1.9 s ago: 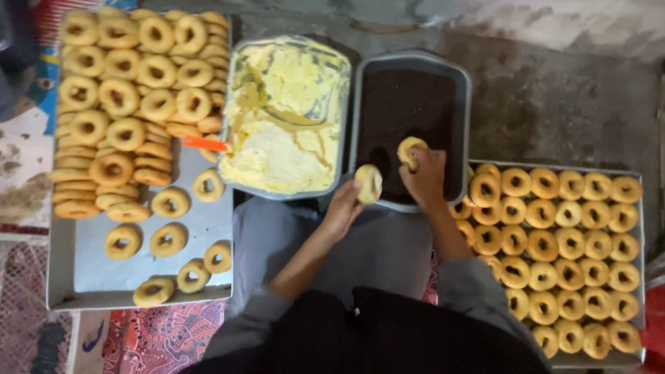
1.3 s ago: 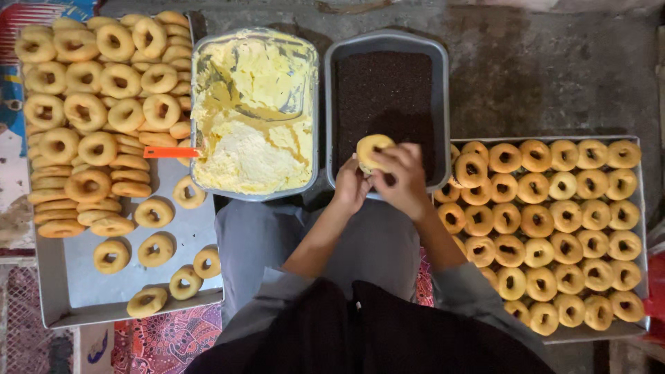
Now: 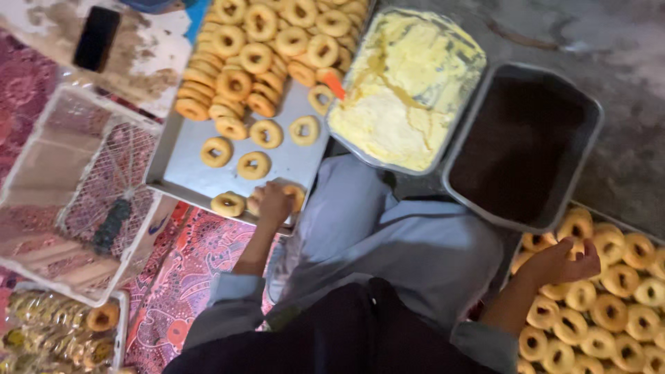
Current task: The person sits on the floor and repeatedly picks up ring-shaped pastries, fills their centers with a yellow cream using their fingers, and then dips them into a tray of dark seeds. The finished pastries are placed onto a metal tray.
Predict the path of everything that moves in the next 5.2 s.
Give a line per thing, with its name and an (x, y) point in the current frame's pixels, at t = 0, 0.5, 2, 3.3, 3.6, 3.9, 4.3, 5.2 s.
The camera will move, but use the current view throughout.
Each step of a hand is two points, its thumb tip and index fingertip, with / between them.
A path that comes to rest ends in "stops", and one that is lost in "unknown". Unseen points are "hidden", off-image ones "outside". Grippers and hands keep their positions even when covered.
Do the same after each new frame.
golden ring pastry: (253, 165) (310, 162) (364, 162) (482, 175) (524, 193) (517, 177) (556, 206) (633, 281)
golden ring pastry: (292, 197) (294, 160) (354, 175) (427, 174) (492, 178) (481, 186) (535, 207) hidden
left hand: (289, 195)/(277, 186) (310, 165)/(285, 161) (340, 164)/(358, 156) (419, 168)/(427, 163) (485, 187)/(490, 175) (477, 174)/(489, 176) (499, 183)/(498, 170) (298, 120)/(284, 129)
right hand: (571, 245)/(589, 245) (403, 217)/(403, 207) (377, 175)/(375, 164) (473, 186)/(478, 181) (532, 204)/(531, 199) (522, 197)/(539, 189) (575, 220)/(570, 209) (631, 258)/(655, 264)

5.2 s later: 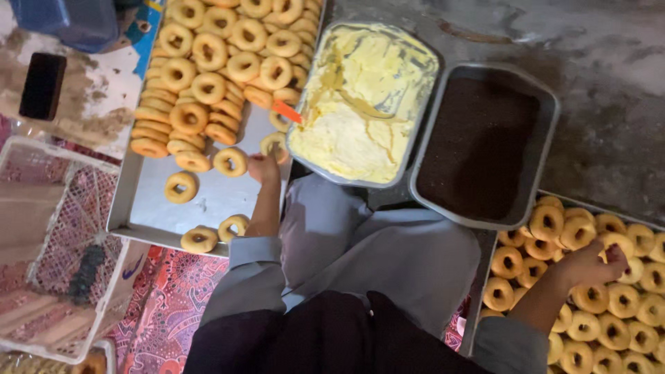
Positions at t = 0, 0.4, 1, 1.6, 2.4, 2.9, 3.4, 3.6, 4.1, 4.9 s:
golden ring pastry: (274, 148) (254, 162) (385, 207) (338, 166) (322, 194) (359, 160) (482, 193) (508, 192) (485, 180) (635, 268)
golden ring pastry: (230, 162) (238, 161) (299, 186) (308, 195) (317, 207) (324, 195) (447, 182) (459, 184) (465, 187) hidden
left hand: (268, 144)/(256, 155) (249, 158)/(226, 160) (302, 184)/(316, 189) (292, 191)/(308, 185) (300, 194)/(321, 184) (308, 200)/(322, 184) (439, 187)/(440, 178) (460, 186)/(460, 177) (454, 174)/(468, 173) (333, 183)/(330, 171)
right hand: (609, 241)/(632, 245) (525, 206)/(535, 204) (408, 197)/(390, 195) (335, 195)/(331, 179) (340, 199)/(330, 184) (351, 177)/(347, 163) (488, 193)/(492, 187) (519, 201)/(519, 189) (497, 191)/(511, 180) (637, 265)/(642, 268)

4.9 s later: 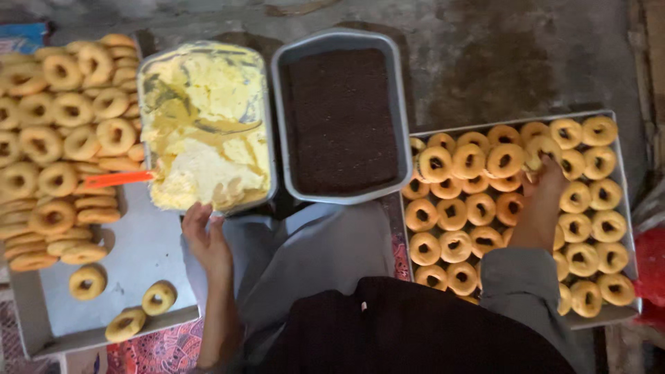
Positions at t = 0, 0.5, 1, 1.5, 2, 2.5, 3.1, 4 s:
golden ring pastry: (98, 215) (98, 215) (129, 222) (227, 273) (209, 194) (202, 207) (205, 185) (365, 154)
golden ring pastry: (97, 202) (97, 202) (124, 235) (192, 278) (211, 245) (213, 235) (210, 222) (329, 153)
left hand: (216, 217)/(206, 207) (131, 228)/(95, 232) (133, 224)/(115, 230) (202, 271)/(194, 251) (190, 243)/(207, 233) (194, 235)/(209, 217) (196, 230)/(209, 214) (324, 154)/(333, 155)
right hand: (546, 149)/(554, 149) (366, 141)/(378, 119) (260, 195)/(261, 182) (227, 252)/(220, 238) (214, 215)/(203, 206) (211, 226)/(199, 220) (208, 213)/(196, 207) (379, 153)/(375, 141)

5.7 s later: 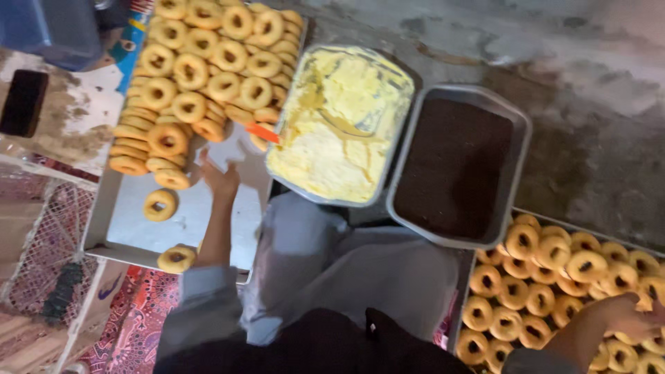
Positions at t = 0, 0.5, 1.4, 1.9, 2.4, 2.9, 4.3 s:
golden ring pastry: (209, 129) (204, 167) (269, 202) (293, 242) (291, 226) (293, 219) (429, 204)
golden ring pastry: (188, 107) (188, 107) (296, 230) (309, 246) (292, 217) (327, 177) (448, 197)
left hand: (232, 161)/(204, 144) (206, 166)/(195, 168) (279, 229)/(270, 216) (284, 237)/(295, 231) (271, 213)/(293, 205) (272, 217)/(291, 204) (423, 196)/(436, 194)
right hand: (650, 295)/outside (468, 214)/(476, 207) (317, 251)/(322, 229) (312, 252)/(316, 242) (298, 226)/(289, 217) (310, 205)/(303, 197) (465, 216)/(478, 201)

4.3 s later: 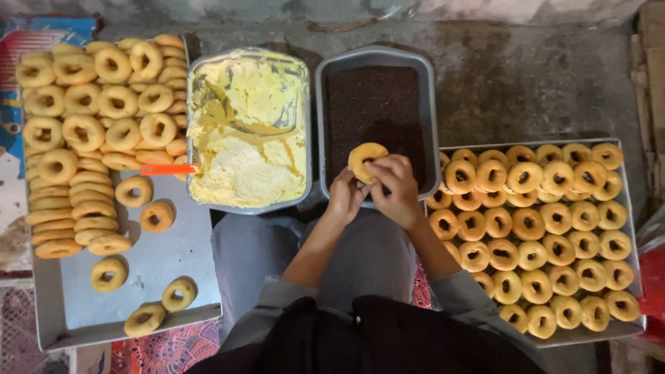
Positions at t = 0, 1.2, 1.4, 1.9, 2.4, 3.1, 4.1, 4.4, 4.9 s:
golden ring pastry: (368, 161) (613, 178) (594, 177) hidden hidden hidden hidden hidden hidden
golden ring pastry: (144, 319) (144, 319) (144, 319) (126, 317) (146, 306) (157, 294) (218, 257) (227, 236) (237, 235)
golden ring pastry: (179, 294) (179, 294) (179, 294) (179, 294) (172, 299) (183, 280) (221, 200) (220, 209) (218, 235)
left hand: (352, 168)/(363, 162) (126, 312)/(130, 304) (139, 306)/(144, 300) (166, 311)/(154, 304) (181, 296)/(162, 291) (188, 273)/(174, 276) (192, 252)/(214, 243) (204, 238)/(219, 226) (218, 227)/(235, 213)
right hand: (387, 172)/(393, 154) (627, 175)/(633, 172) (570, 156)/(580, 152) (305, 204)/(302, 190) (290, 227)/(287, 219) (248, 254)/(243, 247) (232, 211)/(224, 201) (231, 228)/(224, 218) (241, 229)/(231, 219)

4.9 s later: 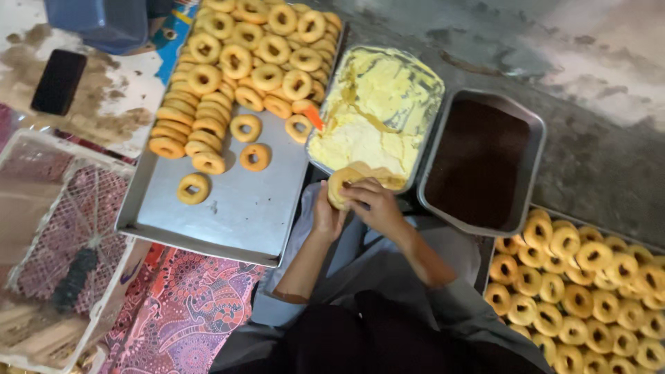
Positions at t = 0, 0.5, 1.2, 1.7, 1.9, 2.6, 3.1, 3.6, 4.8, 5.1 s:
golden ring pastry: (339, 196) (352, 185) (447, 189) (458, 183) (456, 183) hidden hidden hidden hidden hidden
golden ring pastry: (346, 185) (391, 154) (491, 177) (498, 179) (475, 176) (526, 250) stops
orange-brown ring pastry: (255, 157) (255, 157) (255, 157) (255, 157) (255, 157) (255, 157) (255, 157) (249, 164) (318, 185) (323, 182)
golden ring pastry: (245, 128) (245, 128) (245, 128) (245, 128) (245, 128) (245, 128) (245, 128) (232, 158) (331, 164) (361, 147)
large metal tray of plain pastries: (235, 125) (235, 125) (235, 125) (235, 125) (235, 125) (241, 115) (231, 151) (221, 156) stops
left hand: (325, 183)/(343, 178) (332, 180)/(348, 174) (440, 188)/(443, 189) (444, 175)/(455, 176) (448, 172)/(460, 172) (269, 248)/(266, 241) (268, 280)/(256, 282) (246, 162)/(230, 166) (302, 180)/(321, 175) (308, 181)/(325, 173)
right hand: (361, 189)/(359, 177) (377, 177)/(375, 167) (478, 188)/(479, 179) (488, 193)/(490, 182) (488, 184)/(502, 173) (532, 250)/(533, 249) (557, 271)/(565, 272) (530, 256)/(537, 251) (339, 182)/(337, 170) (355, 165)/(350, 155)

